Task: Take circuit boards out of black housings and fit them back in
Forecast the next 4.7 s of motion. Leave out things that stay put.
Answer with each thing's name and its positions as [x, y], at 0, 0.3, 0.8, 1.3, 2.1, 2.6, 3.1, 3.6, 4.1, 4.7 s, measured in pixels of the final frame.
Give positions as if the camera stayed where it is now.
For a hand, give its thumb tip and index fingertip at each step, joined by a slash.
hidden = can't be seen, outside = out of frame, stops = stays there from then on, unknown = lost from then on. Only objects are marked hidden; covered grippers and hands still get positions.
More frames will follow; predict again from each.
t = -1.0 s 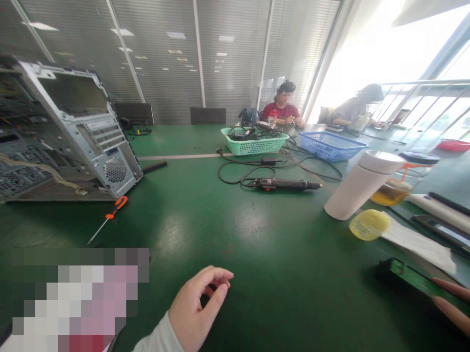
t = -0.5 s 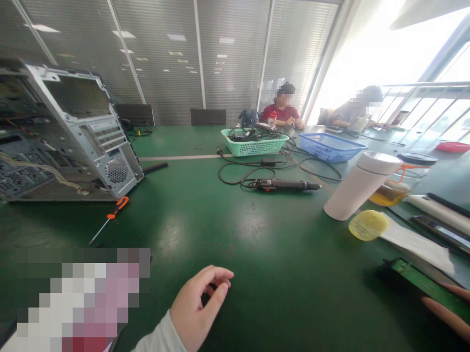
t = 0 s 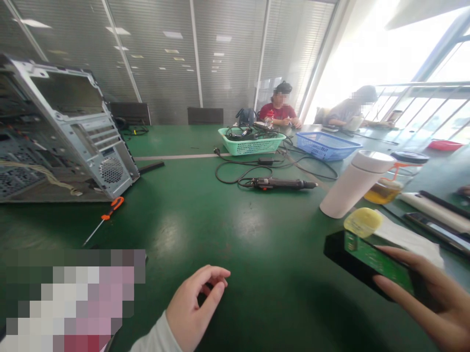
black plastic housing: hidden [266, 275] [240, 278] [239, 274] [242, 286] [248, 285] stops
green circuit board with display: hidden [263, 271] [236, 275] [236, 271] [234, 274] [240, 280] [242, 279] [240, 279] stops
left hand: [222, 281]/[230, 278] [211, 272]/[222, 258] [218, 279]/[218, 256] [218, 279]/[217, 252] [222, 281]/[226, 276] [222, 285]/[224, 278] [224, 286]/[224, 280] [221, 282]/[223, 276] [220, 281]/[220, 275] [217, 276]/[217, 269]

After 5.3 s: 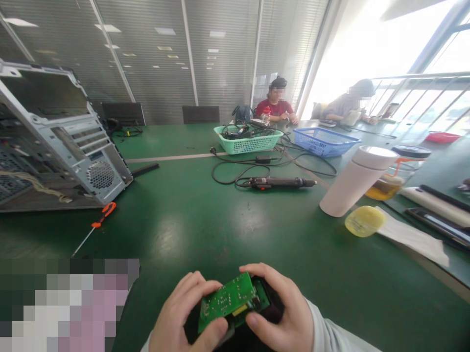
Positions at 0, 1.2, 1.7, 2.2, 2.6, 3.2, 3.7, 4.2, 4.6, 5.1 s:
black plastic housing: [253, 308] [312, 275] [355, 280] [425, 287] stops
green circuit board with display: [230, 303] hidden [198, 276] [201, 278] [220, 308] [237, 280] [229, 278] [233, 279] [235, 280] [239, 285]
right hand: [247, 314]/[242, 271] [305, 292]/[313, 262] unknown

